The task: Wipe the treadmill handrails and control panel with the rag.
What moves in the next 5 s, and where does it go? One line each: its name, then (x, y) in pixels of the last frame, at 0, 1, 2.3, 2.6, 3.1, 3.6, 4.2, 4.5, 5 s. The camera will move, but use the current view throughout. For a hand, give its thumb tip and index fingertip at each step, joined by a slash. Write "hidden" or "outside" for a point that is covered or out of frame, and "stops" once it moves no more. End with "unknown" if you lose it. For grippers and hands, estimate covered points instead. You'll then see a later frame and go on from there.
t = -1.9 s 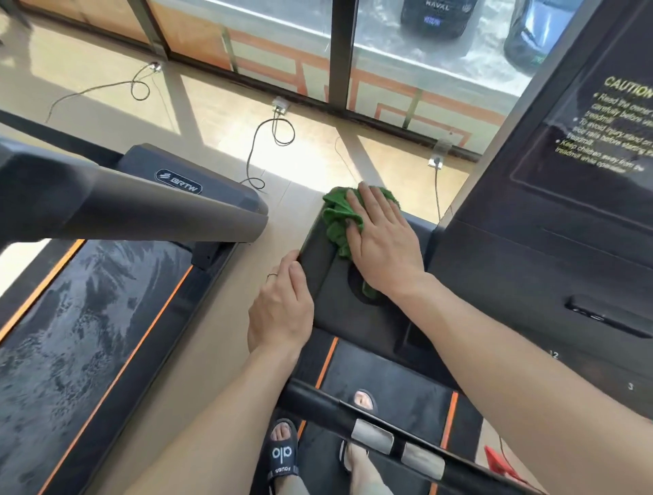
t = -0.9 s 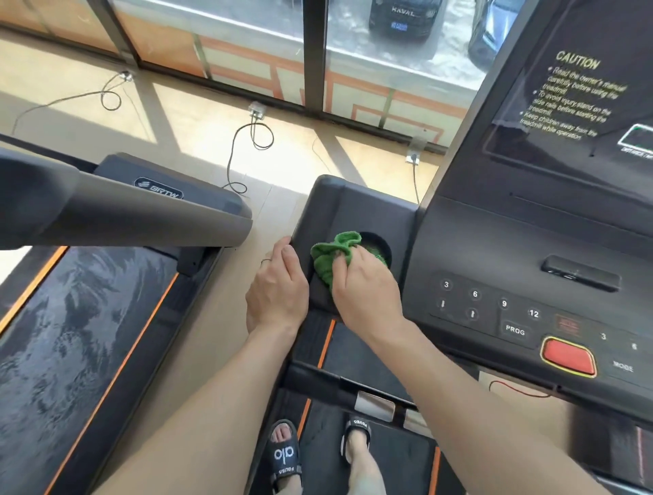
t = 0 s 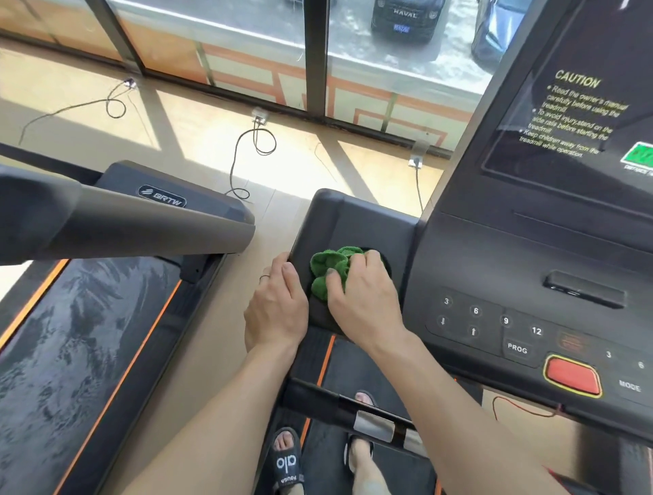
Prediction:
green rag: (333, 266) (334, 307) (238, 407) (253, 365) (234, 466) outside outside outside outside
left hand: (283, 264)/(286, 253) (277, 268)/(293, 260) (199, 421)/(223, 422) (188, 431)/(219, 425) (177, 429)/(226, 416) outside outside outside outside
right hand: (334, 268)/(347, 277) (334, 343)/(331, 316) (236, 456)/(231, 416) (262, 396)/(262, 360) outside/(243, 454) outside outside outside outside

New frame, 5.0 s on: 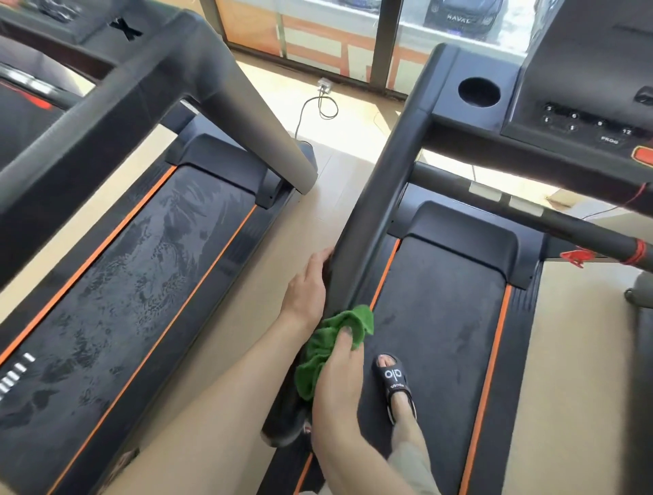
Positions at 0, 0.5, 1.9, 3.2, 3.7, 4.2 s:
green rag: (329, 342) (378, 208) (351, 214) (379, 154) (348, 262) (313, 319)
left hand: (319, 253)/(340, 248) (280, 302)/(314, 310) (272, 268)/(297, 266) (310, 226)/(336, 250) (234, 249)/(276, 267) (95, 268)/(135, 285)
right hand: (348, 324)/(345, 311) (339, 218)/(348, 226) (329, 230)/(347, 238) (379, 140)/(384, 152) (298, 283)/(311, 298) (258, 337)/(280, 359)

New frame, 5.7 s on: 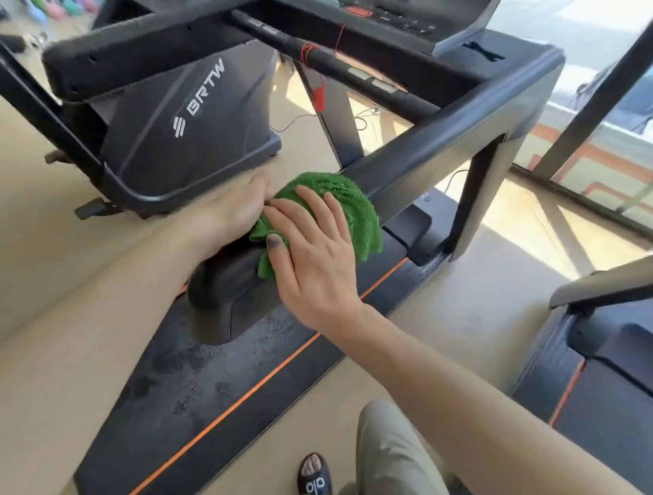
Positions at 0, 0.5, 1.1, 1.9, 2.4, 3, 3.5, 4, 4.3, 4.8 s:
green rag: (332, 209) (348, 185) (354, 182) (246, 259) (337, 193) (387, 225) (397, 213) (425, 154) (501, 81) (508, 67)
left hand: (267, 173)/(281, 208) (269, 167)/(288, 212) (255, 191)/(284, 233) (198, 229)/(237, 255) (230, 225)/(249, 256) (289, 186)/(306, 198) (357, 153)/(344, 184) (439, 77)/(428, 125) (448, 84)/(445, 104) (438, 87)/(444, 103)
right hand: (277, 234)/(268, 214) (323, 196)/(314, 181) (323, 194)/(316, 180) (206, 300)/(196, 268) (327, 203)/(331, 171) (385, 220)/(383, 221) (391, 197)/(388, 195) (409, 180)/(427, 140) (498, 79)/(484, 76) (518, 67)/(501, 66)

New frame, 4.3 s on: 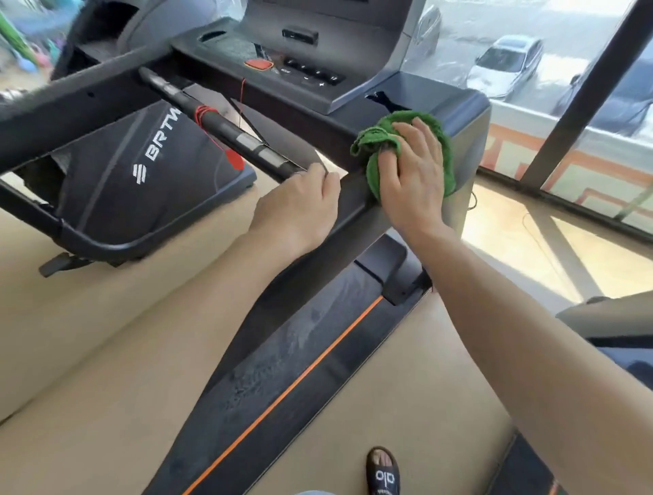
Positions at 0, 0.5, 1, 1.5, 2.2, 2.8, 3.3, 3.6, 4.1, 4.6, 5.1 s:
green rag: (400, 148) (411, 127) (380, 159) (453, 92) (415, 106) (403, 106) (379, 121) (375, 152) (330, 191) (194, 278) (38, 390)
left hand: (316, 169)/(320, 191) (307, 171)/(316, 192) (345, 154)/(340, 167) (367, 147)/(361, 173) (368, 143)/(366, 168) (358, 148)/(357, 170) (291, 195)/(295, 227) unknown
right hand: (392, 148)/(383, 141) (419, 130)/(406, 126) (385, 178)/(371, 157) (447, 93)/(432, 100) (370, 120)/(359, 118) (373, 121)/(362, 119) (326, 159)/(332, 174) (323, 188)/(320, 189) (286, 185)/(308, 208) (186, 263)/(216, 271) outside

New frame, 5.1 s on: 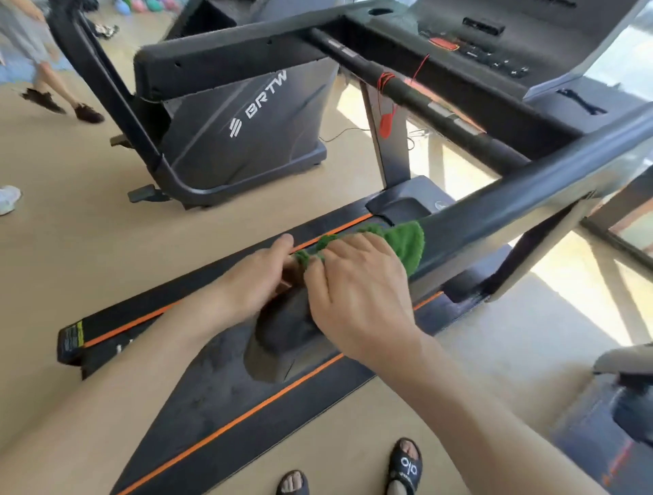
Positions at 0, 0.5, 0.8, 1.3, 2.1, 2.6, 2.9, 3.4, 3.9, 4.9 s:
green rag: (380, 243) (403, 234) (294, 280) (423, 223) (367, 248) (400, 213) (405, 220) (499, 185) (554, 161) (539, 143)
left hand: (298, 231)/(314, 276) (269, 276)/(295, 308) (257, 266)/(297, 275) (315, 226)/(346, 272) (316, 232)/(341, 252) (336, 271)/(337, 286) (327, 281)/(333, 285) (432, 154)/(437, 159) (465, 149)/(497, 127) (456, 149)/(466, 146)
right hand: (321, 253)/(332, 288) (337, 230)/(354, 251) (263, 299)/(279, 309) (396, 239)/(383, 239) (338, 243)/(352, 272) (367, 230)/(369, 248) (365, 244)/(388, 228) (441, 202)/(477, 200) (501, 170)/(535, 161) (514, 134)/(499, 160)

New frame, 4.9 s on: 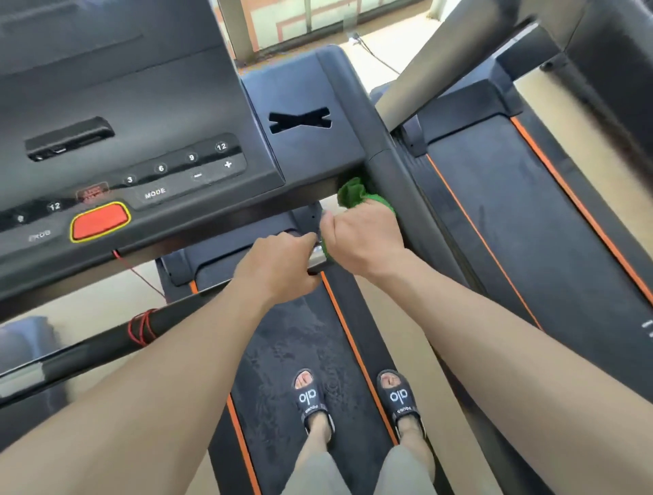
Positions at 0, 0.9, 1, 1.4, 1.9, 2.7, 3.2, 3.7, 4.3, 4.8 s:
green rag: (357, 198) (352, 268) (351, 271) (347, 220) (288, 96) (300, 111) (283, 79) (286, 109) (346, 220) (323, 240)
left hand: (315, 270)/(308, 252) (319, 270)/(310, 250) (317, 271)/(310, 250) (320, 269)/(309, 256) (328, 266)/(314, 253) (267, 137)/(263, 150) (265, 136)/(260, 149) (255, 131)/(253, 145) (291, 253)/(276, 266) (281, 251)/(271, 272)
right hand: (336, 215)/(352, 236) (330, 220)/(333, 232) (332, 225)/(333, 234) (336, 242)/(337, 233) (283, 126)/(282, 114) (294, 144)/(290, 134) (279, 106)/(278, 97) (284, 130)/(286, 121) (331, 225)/(341, 239) (328, 213)/(335, 238)

